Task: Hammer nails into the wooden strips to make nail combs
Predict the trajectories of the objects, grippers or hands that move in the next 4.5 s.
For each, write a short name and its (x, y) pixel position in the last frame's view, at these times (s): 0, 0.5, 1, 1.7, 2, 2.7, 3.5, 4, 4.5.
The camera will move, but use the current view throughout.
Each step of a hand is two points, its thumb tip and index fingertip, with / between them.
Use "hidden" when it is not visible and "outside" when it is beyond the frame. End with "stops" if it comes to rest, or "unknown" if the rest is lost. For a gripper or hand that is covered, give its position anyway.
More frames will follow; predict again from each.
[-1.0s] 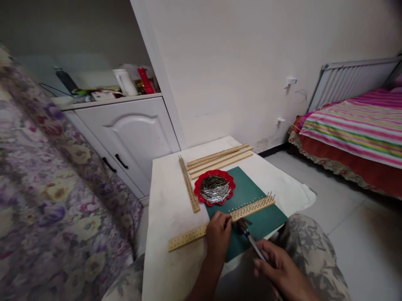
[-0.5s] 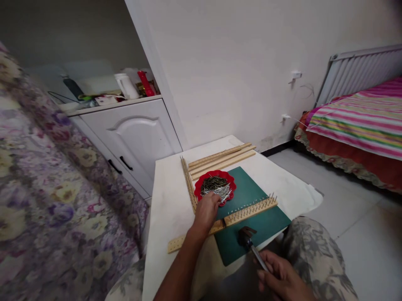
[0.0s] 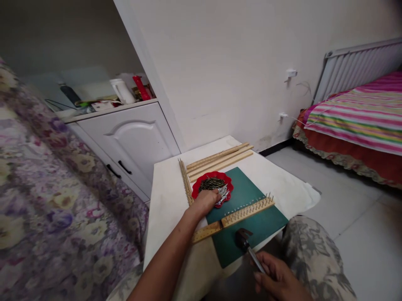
claw hammer: (252, 255) (254, 258) (264, 254) (266, 259) (258, 258) (251, 262) (234, 236) (230, 236) (242, 259)
steel nail: hidden (217, 206) (248, 259) (253, 277) (249, 263) (221, 219) (221, 218) (220, 218) (217, 219)
left hand: (218, 199)/(218, 203) (218, 209)/(220, 207) (244, 246)/(245, 249) (252, 277)/(253, 282) (242, 269)/(247, 276) (220, 219)/(223, 220) (221, 220)/(224, 221) (219, 222)/(223, 223) (215, 219)/(218, 218)
right hand: (252, 273)/(252, 273) (252, 274)/(252, 271) (257, 267)/(257, 257) (260, 271)/(261, 262) (254, 269)/(252, 265) (249, 274)/(250, 276) (231, 244)/(231, 246) (226, 244)/(227, 245) (242, 277)/(243, 282)

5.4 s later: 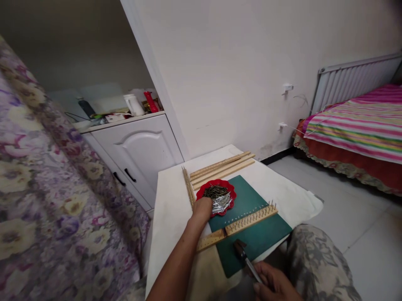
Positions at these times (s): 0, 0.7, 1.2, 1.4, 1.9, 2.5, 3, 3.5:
claw hammer: (251, 267) (256, 260) (261, 261) (260, 262) (258, 266) (259, 266) (245, 249) (238, 250)
steel nail: hidden hidden (251, 277) (251, 275) (227, 231) (228, 231) (228, 230) hidden
left hand: (209, 211)/(211, 211) (233, 264)/(236, 269) (251, 279)/(248, 276) (248, 273)/(246, 275) (226, 232)/(229, 235) stops
right hand: (252, 285)/(250, 289) (254, 276)/(253, 274) (256, 275)/(257, 270) (255, 274)/(256, 274) (255, 278)/(258, 280) (255, 277)/(258, 280) (242, 260)/(243, 263) (236, 261)/(236, 262)

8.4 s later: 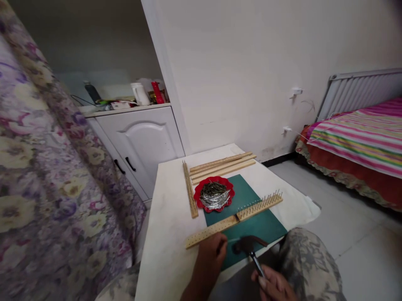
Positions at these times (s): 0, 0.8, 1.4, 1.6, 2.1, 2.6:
steel nail: (232, 240) (254, 283) (233, 231) (231, 214) stops
left hand: (224, 242)/(227, 248) (258, 280)/(254, 283) (230, 230)/(232, 231) (229, 212)/(230, 214) (231, 212)/(232, 215) (232, 213)/(234, 215)

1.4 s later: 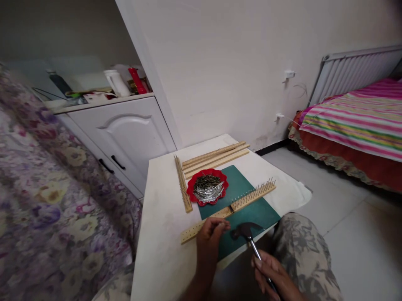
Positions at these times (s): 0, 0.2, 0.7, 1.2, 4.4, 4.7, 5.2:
claw hammer: (254, 248) (255, 248) (254, 247) (254, 247) hidden (243, 244) (254, 245)
steel nail: (226, 225) (224, 208) (224, 207) (226, 206) hidden hidden hidden
steel nail: hidden hidden hidden hidden hidden (213, 199) (235, 254)
left hand: (223, 224)/(225, 225) (221, 206)/(223, 208) (224, 206)/(226, 208) (225, 206)/(228, 208) (207, 195)/(209, 196) (211, 209)/(214, 211) (227, 258)/(233, 263)

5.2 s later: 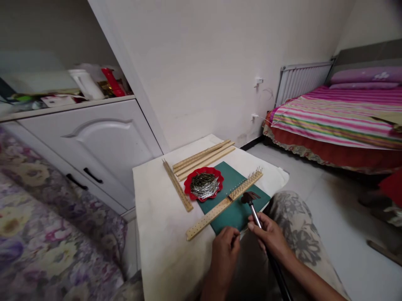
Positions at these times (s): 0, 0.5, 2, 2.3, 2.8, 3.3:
claw hammer: (257, 221) (264, 221) (260, 219) (260, 219) (253, 212) (242, 203)
steel nail: (242, 233) (250, 232) (226, 199) stops
left hand: (236, 239)/(241, 241) (243, 238)/(248, 241) (227, 199)/(228, 200) (227, 199)/(229, 201) (227, 200)/(230, 201) (227, 202)/(230, 204)
right hand: (249, 223)/(251, 222) (256, 227)/(258, 223) (257, 226)/(256, 229) (256, 226)/(256, 229) (254, 217)/(249, 221) (242, 209)/(243, 217)

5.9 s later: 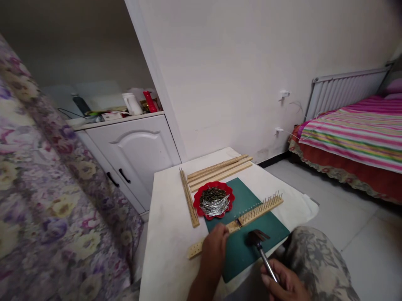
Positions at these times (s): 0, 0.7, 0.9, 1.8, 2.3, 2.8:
claw hammer: (265, 260) (271, 258) (270, 260) (265, 262) (261, 257) (241, 231)
steel nail: (231, 232) (256, 274) (255, 274) (231, 220) stops
left hand: (227, 234)/(229, 239) (256, 275)/(252, 275) (254, 274)/(252, 276) (230, 220)/(234, 222) stops
right hand: (262, 272)/(263, 274) (265, 270)/(264, 265) (263, 273)/(261, 269) (259, 273)/(260, 275) (257, 267)/(256, 269) (239, 236)/(241, 245)

